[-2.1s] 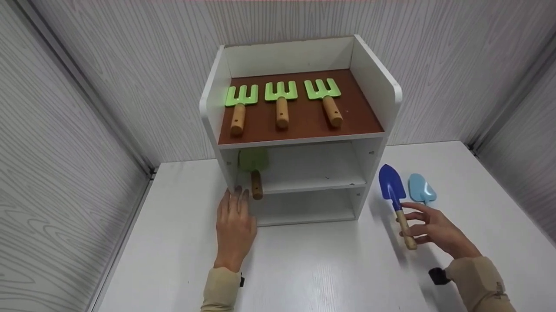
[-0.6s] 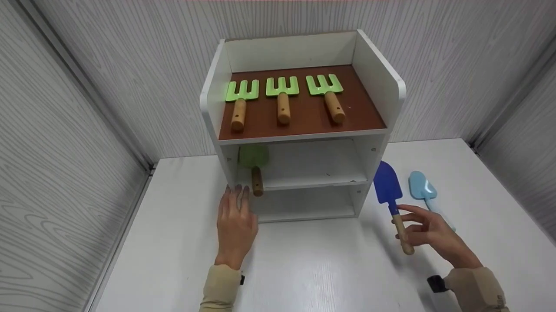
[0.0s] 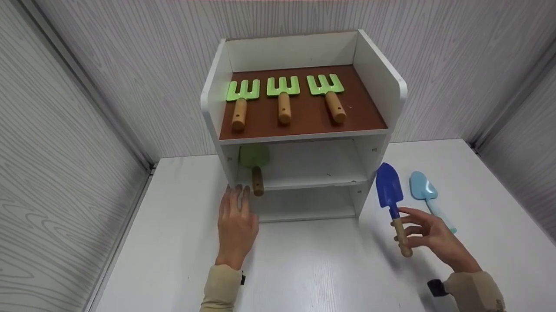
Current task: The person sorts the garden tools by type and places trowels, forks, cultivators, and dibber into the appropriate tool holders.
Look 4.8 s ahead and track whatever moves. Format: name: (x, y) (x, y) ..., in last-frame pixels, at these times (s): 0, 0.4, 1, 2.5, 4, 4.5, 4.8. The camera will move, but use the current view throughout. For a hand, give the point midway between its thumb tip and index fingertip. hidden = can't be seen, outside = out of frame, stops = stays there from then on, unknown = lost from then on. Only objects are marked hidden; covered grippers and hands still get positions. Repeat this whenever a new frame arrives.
dark blue trowel with wooden handle: (394, 209) (387, 213) (371, 204) (343, 189) (319, 179) (311, 176) (307, 173)
right hand: (392, 220) (387, 224) (374, 216) (348, 200) (321, 188) (312, 185) (308, 179)

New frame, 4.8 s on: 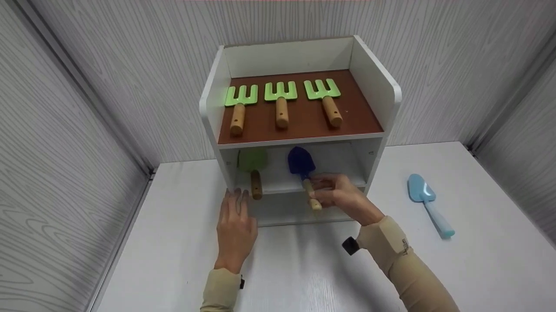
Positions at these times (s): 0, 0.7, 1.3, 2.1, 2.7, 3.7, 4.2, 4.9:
dark blue trowel with wooden handle: (305, 177) (293, 171) stops
right hand: (306, 183) (290, 174) (309, 175) (340, 188) (360, 193) (385, 192) (398, 192) (410, 192)

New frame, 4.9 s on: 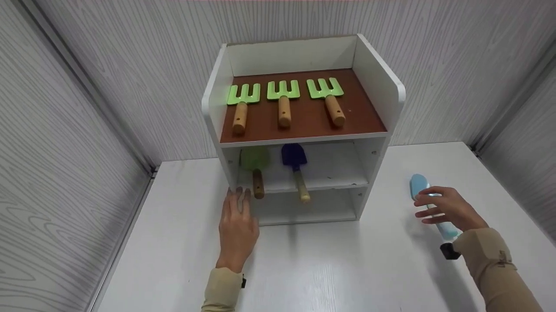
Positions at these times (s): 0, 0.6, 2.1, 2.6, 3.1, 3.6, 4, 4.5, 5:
light blue plastic trowel: (429, 205) (429, 205) (429, 205) (429, 205) (428, 205) (429, 208) (424, 206) (418, 201) (414, 197)
right hand: (413, 192) (427, 191) (443, 201) (443, 204) (437, 211) (429, 213) (424, 211) (417, 207) (415, 204)

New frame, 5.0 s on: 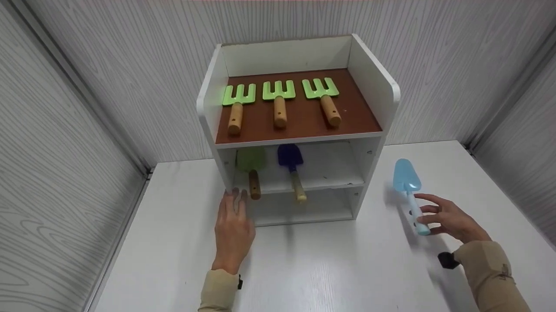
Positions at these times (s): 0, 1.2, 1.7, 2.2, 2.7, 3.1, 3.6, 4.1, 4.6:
light blue plastic trowel: (410, 196) (399, 201) (397, 205) (397, 206) (396, 208) (391, 207) (385, 207) (378, 206) (365, 200)
right hand: (410, 203) (400, 208) (397, 213) (395, 216) (395, 218) (390, 217) (385, 216) (379, 216) (368, 210)

